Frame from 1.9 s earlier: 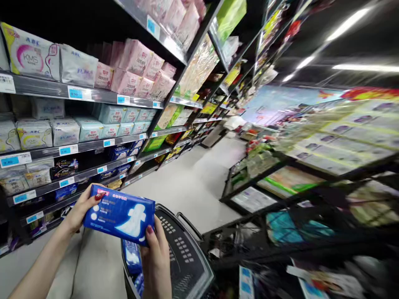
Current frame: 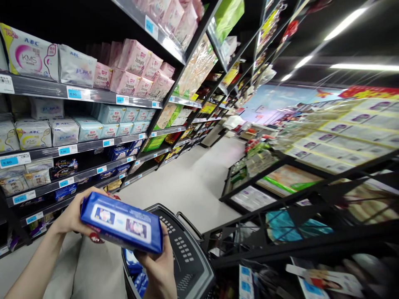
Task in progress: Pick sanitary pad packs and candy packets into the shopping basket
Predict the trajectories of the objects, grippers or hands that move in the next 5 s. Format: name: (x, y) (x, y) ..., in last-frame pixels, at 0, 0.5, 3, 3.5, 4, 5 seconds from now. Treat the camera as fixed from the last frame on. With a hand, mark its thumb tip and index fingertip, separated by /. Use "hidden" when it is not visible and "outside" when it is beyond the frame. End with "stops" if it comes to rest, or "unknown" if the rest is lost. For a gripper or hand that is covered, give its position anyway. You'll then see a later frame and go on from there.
blue sanitary pad pack: (122, 223) (120, 241) hidden (150, 273) stops
blue sanitary pad pack: hidden hidden hidden hidden (101, 180) (122, 218)
left hand: (98, 235)/(108, 197) (96, 241)/(106, 215) (107, 144)/(104, 140) unknown
right hand: (137, 246)/(148, 216) (144, 263)/(150, 231) unknown

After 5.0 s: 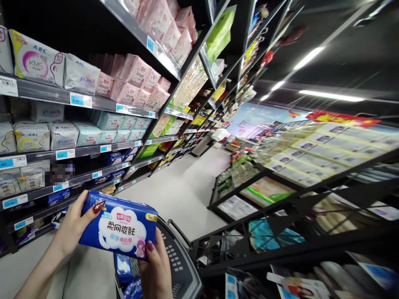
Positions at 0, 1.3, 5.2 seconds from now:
blue sanitary pad pack: (118, 225) (121, 248) (121, 217)
left hand: (99, 201)/(97, 193) (99, 261)/(105, 216) (102, 194)/(101, 198)
right hand: (146, 235)/(142, 219) (142, 270)/(153, 231) (149, 231)/(146, 212)

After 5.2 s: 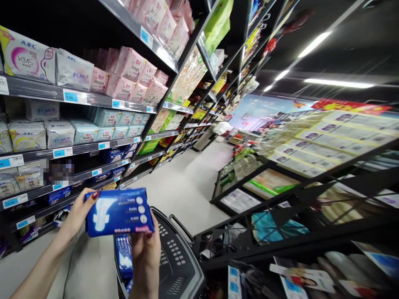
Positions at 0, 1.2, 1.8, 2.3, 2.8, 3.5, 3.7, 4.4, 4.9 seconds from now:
blue sanitary pad pack: (118, 213) (123, 221) (115, 216) (109, 212) (114, 207) (122, 236) (121, 234) (116, 216) (116, 216)
left hand: (99, 191)/(98, 195) (104, 196)/(105, 188) unknown
right hand: (146, 226)/(144, 207) (154, 222)/(148, 209) (158, 228)/(144, 210) (163, 235)/(147, 211) (141, 220)/(140, 208) (138, 252)/(149, 226) (134, 251)/(148, 225) (139, 220)/(136, 214) (139, 221)/(136, 214)

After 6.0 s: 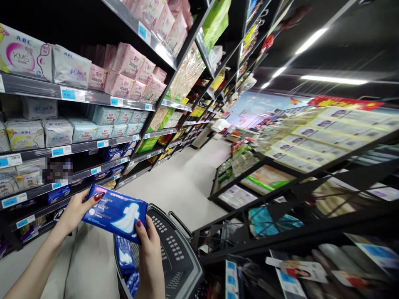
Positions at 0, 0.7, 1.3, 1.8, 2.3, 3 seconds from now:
blue sanitary pad pack: (115, 213) (115, 212) (114, 224) (116, 218) stops
left hand: (102, 193)/(103, 191) (102, 193)/(103, 192) (100, 194)/(99, 187) (93, 194)/(104, 197) (101, 200)/(101, 196) (100, 202)/(101, 191)
right hand: (137, 216)/(134, 211) (137, 216)/(134, 210) (145, 239)/(141, 203) (143, 217)/(132, 207) (141, 216)/(132, 206) (143, 221)/(134, 204)

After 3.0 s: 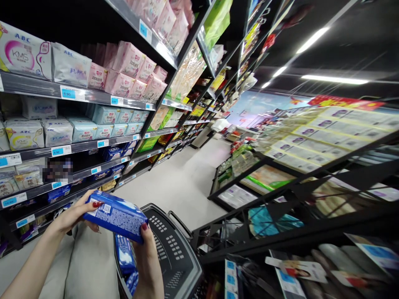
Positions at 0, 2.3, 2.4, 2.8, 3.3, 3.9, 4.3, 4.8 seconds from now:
blue sanitary pad pack: (116, 217) hidden hidden hidden hidden (155, 280) stops
black and navy 350 overnight pad pack: (59, 169) (59, 169) (59, 167) (65, 166) (107, 232) (113, 206) stops
left hand: (100, 202)/(101, 191) (78, 176)/(76, 163) (76, 174)/(75, 161) (78, 168)/(77, 162) (128, 222)/(119, 209) (99, 200)/(98, 185) (100, 199)/(97, 190) (97, 201)/(97, 184)

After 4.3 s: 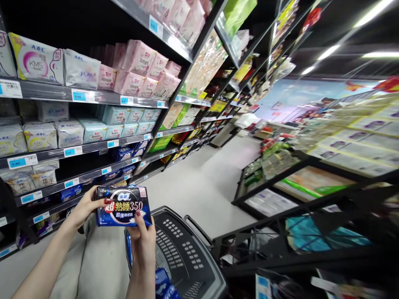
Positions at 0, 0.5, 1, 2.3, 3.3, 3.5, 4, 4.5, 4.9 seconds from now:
black and navy 350 overnight pad pack: (123, 206) (123, 208) (124, 211) (129, 227) (132, 205) (146, 227) (134, 227) (124, 227) (125, 233)
left hand: (111, 200)/(108, 191) (108, 201)/(108, 185) (104, 218)/(107, 187) (107, 225)/(109, 209) (124, 227)/(105, 184) (162, 267)/(123, 213) (100, 233)/(115, 186) (100, 240)/(111, 188) (92, 259)/(106, 187)
right hand: (137, 210)/(140, 209) (141, 220)/(144, 210) (138, 231)/(145, 209) (168, 256)/(153, 206) (157, 243)/(142, 204) unknown

